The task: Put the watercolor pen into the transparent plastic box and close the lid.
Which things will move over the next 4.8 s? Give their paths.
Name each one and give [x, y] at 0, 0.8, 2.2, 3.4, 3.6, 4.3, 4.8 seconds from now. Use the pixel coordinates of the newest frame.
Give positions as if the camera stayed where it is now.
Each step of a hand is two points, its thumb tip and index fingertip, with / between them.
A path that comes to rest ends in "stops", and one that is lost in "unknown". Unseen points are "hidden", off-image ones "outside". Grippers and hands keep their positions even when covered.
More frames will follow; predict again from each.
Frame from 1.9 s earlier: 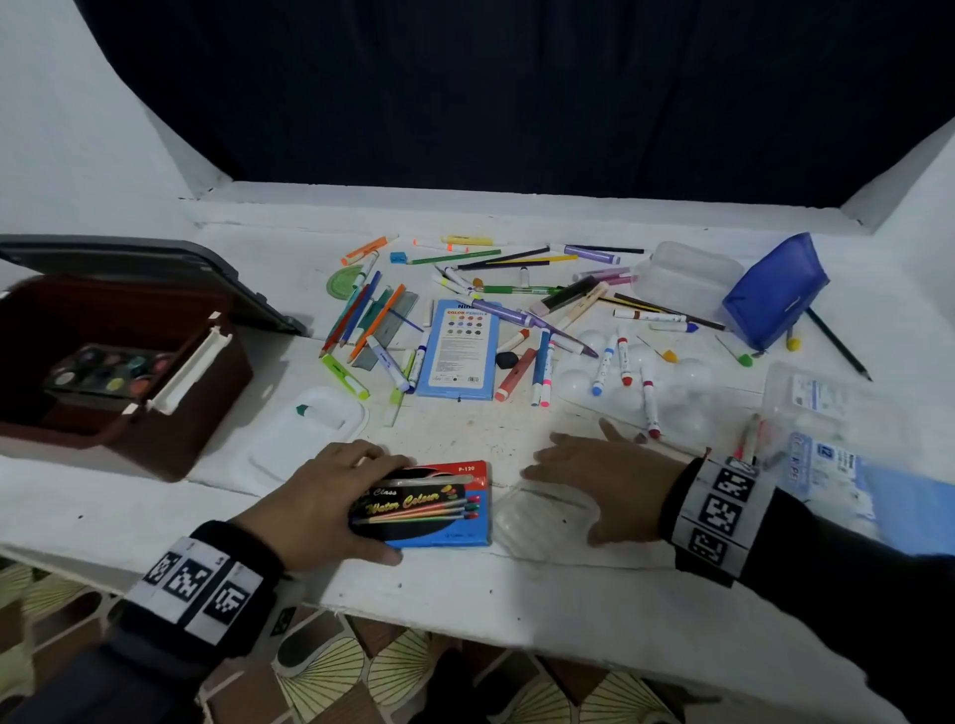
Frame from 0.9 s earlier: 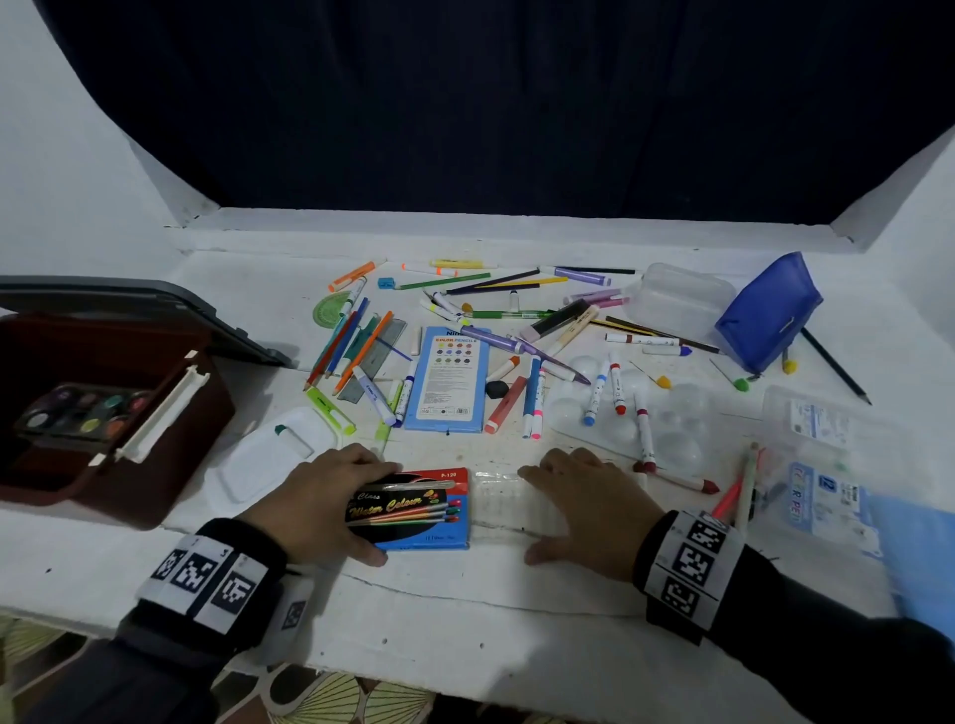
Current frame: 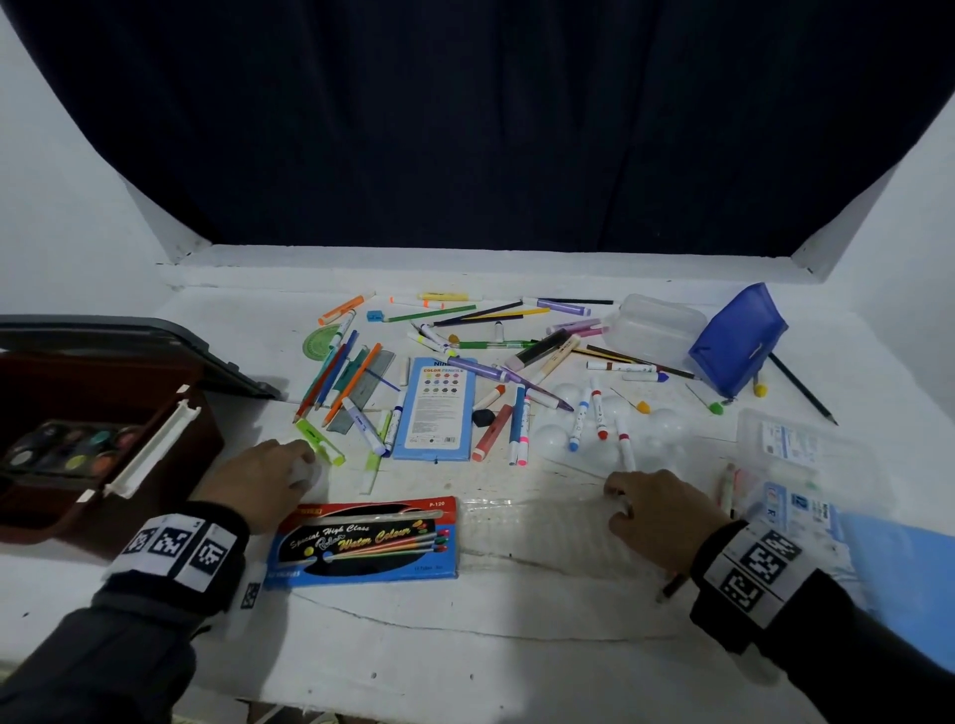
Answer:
clear ribbed plastic crayon tray: [534, 534] [534, 534] [534, 534] [471, 546] [463, 543] [489, 530] [525, 537]
white crayon with dark green tip: [306, 470] [449, 508] [457, 541] [453, 546] hidden hidden hidden
white crayon with red tip: hidden [616, 450] [473, 538] [465, 543] hidden hidden hidden
left hand: [304, 478]/[311, 468] [462, 531]/[477, 502] [467, 557]/[464, 508] [428, 575]/[439, 496] [432, 575]/[441, 497] [434, 579]/[443, 493] [452, 558]/[459, 488]
right hand: [610, 514]/[604, 497] [604, 453]/[602, 446] [465, 544]/[467, 522] [472, 573]/[457, 515] [447, 580]/[446, 529] [504, 545]/[505, 483] [677, 503]/[661, 487]

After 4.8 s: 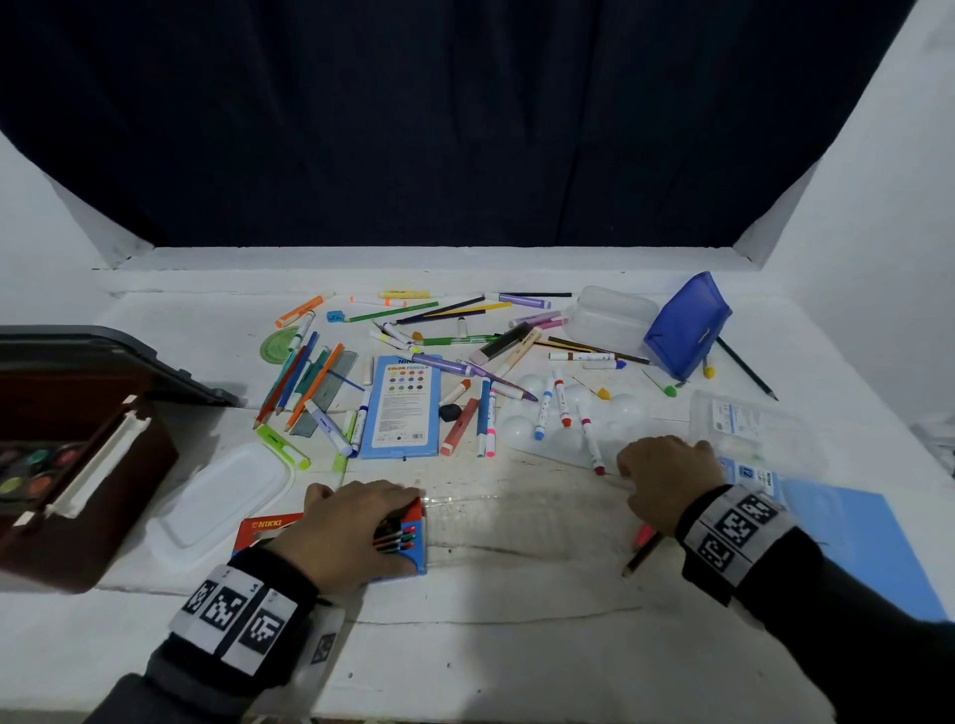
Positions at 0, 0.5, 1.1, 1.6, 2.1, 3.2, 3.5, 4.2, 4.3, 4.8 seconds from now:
red and blue Water Colour carton: [331, 543] [327, 541] [281, 526] stops
white crayon with dark red tip: hidden hidden [526, 441] [559, 437] [539, 445] [445, 534] [444, 542] [443, 533] stops
white crayon with orange-brown tip: [455, 393] [455, 393] [455, 393] [458, 388] [461, 383] [433, 537] [428, 538] [431, 534] stops
left hand: [424, 552]/[428, 482] [418, 551]/[422, 485] [436, 488]/[439, 456] [464, 381]/[466, 375] [469, 390]/[465, 379] [436, 519]/[436, 528] [440, 556]/[440, 530] [430, 540]/[426, 525] [439, 539]/[422, 528] [445, 544]/[429, 509]
right hand: [636, 481]/[622, 467] [602, 474]/[588, 468] [519, 450]/[516, 422] [552, 436]/[550, 416] [533, 447]/[528, 426] [453, 521]/[463, 552] [443, 535]/[435, 535] [439, 541]/[441, 508] stops

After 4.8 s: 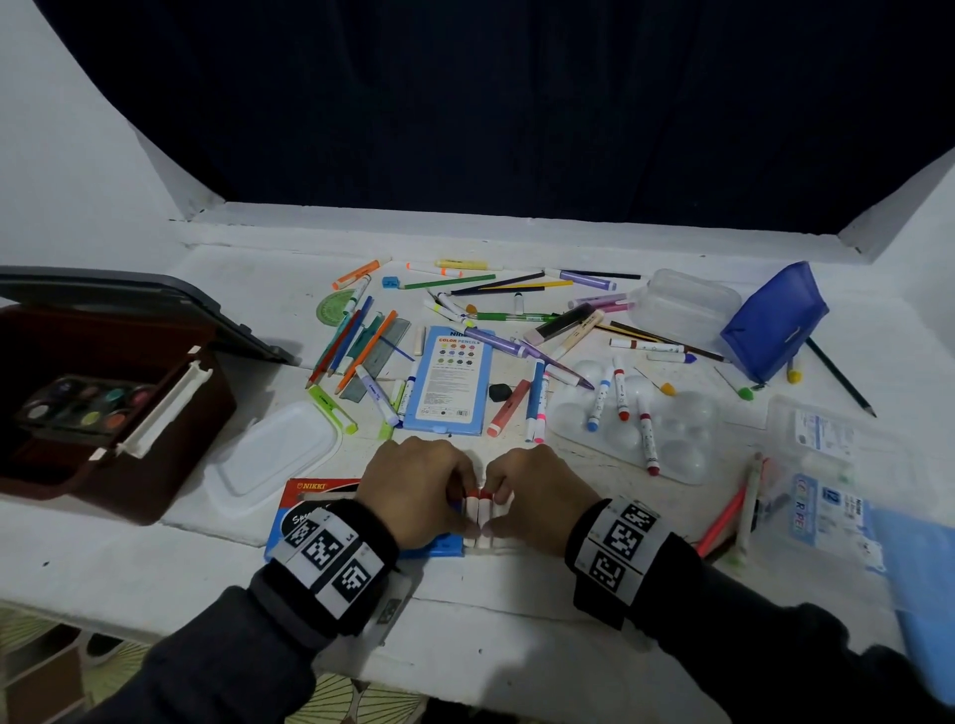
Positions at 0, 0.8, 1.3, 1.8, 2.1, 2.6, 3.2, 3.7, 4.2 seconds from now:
white crayon with indigo tip: hidden hidden hidden hidden [560, 376] [541, 358] [445, 441] [480, 501] hidden
white crayon with amber tip: [654, 381] [654, 381] hidden hidden hidden hidden [566, 423] [566, 475] [516, 529]
left hand: [486, 529]/[472, 490] [482, 524]/[474, 487] [548, 393]/[553, 384] [556, 371]/[569, 364] [571, 360]/[582, 358] [551, 347]/[571, 332] [467, 452]/[458, 419] [489, 501]/[494, 489] [515, 497]/[502, 509]
right hand: [475, 527]/[485, 497] [482, 521]/[482, 490] [610, 392]/[604, 395] [658, 379]/[648, 367] [665, 373]/[651, 357] [666, 381]/[658, 367] [561, 434]/[557, 417] [533, 498]/[524, 472] [510, 504]/[503, 494]

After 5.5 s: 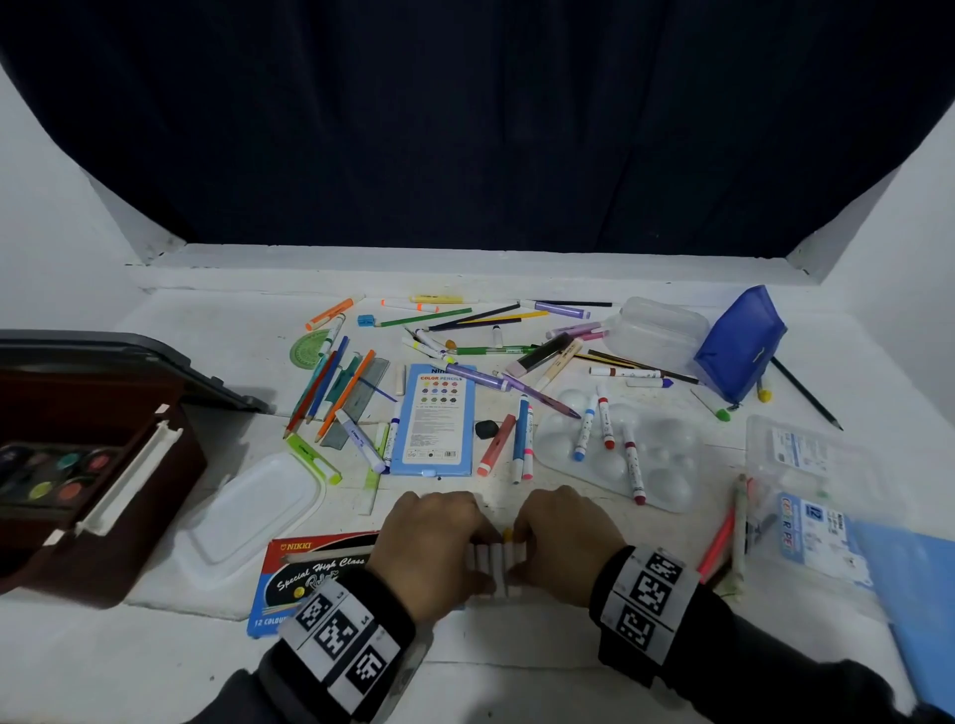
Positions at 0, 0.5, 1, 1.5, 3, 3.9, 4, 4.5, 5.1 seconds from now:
white crayon with blue tip: [648, 382] [648, 382] [648, 382] [664, 375] [520, 546] [511, 555] [513, 555] [519, 556] hidden
white crayon with light green tip: [710, 405] [710, 405] hidden hidden [551, 541] [528, 547] [526, 546] [536, 553] hidden
left hand: [505, 569]/[504, 530] [511, 527]/[513, 501] [639, 366]/[634, 369] [657, 381]/[649, 370] [528, 554]/[516, 555] [529, 564]/[521, 525] [530, 561]/[519, 524] [529, 564]/[529, 522] [643, 506]/[614, 478]
right hand: [496, 565]/[517, 536] [519, 529]/[526, 500] [712, 414]/[711, 414] [722, 399]/[709, 389] [537, 541]/[534, 533] [520, 557]/[524, 532] [518, 554]/[521, 529] [536, 555]/[534, 537] [760, 431]/[749, 427]

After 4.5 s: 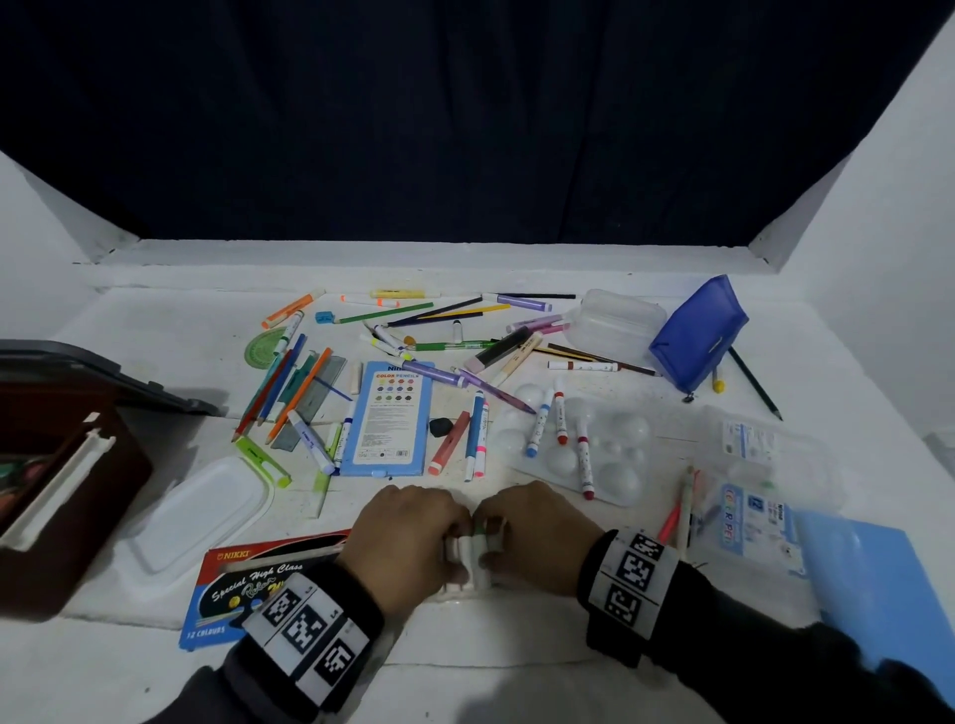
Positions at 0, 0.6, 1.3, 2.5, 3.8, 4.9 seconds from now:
white crayon with yellow tip: [718, 381] [710, 386] [703, 390] [551, 387] [517, 517] [505, 551]
white crayon with ochre tip: [398, 337] hidden hidden [401, 341] [452, 486] [489, 554]
left hand: [473, 564]/[475, 522] [581, 504]/[559, 476] [618, 470]/[609, 442] [397, 341]/[401, 345] [456, 486]/[469, 475] [502, 571]/[496, 522]
right hand: [479, 555]/[479, 537] [701, 426]/[691, 421] [721, 379]/[703, 378] [537, 382]/[535, 385] [505, 524]/[507, 514] [506, 571]/[506, 537]

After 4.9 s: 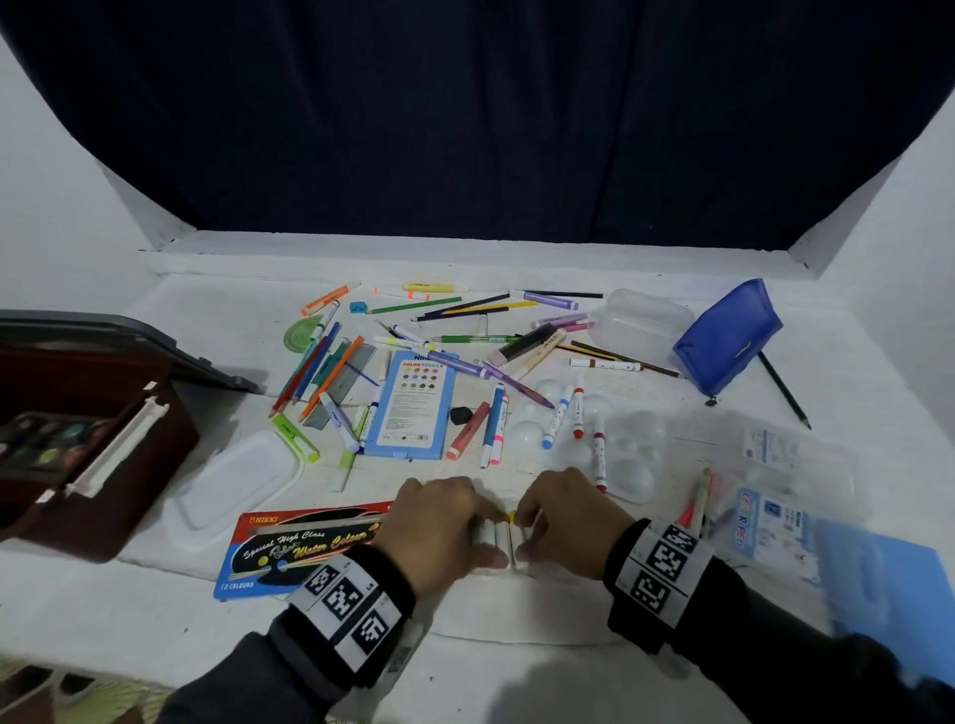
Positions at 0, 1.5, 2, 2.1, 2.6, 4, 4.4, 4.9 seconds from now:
white crayon with black tip: [483, 324] [483, 324] [483, 324] [483, 324] [480, 317] [501, 383] [538, 410] [563, 500]
left hand: [511, 553]/[508, 507] [471, 458]/[461, 448] [429, 389]/[432, 380] [423, 386]/[428, 382] [410, 388]/[419, 379] [389, 360]/[395, 349] [395, 346]/[392, 338] [497, 473]/[513, 461]
right hand: [515, 553]/[517, 522] [490, 442]/[492, 438] [484, 352]/[480, 354] [478, 337]/[476, 334] [468, 331]/[481, 344] [499, 393]/[488, 367] [536, 425]/[531, 396] [558, 493]/[551, 496]

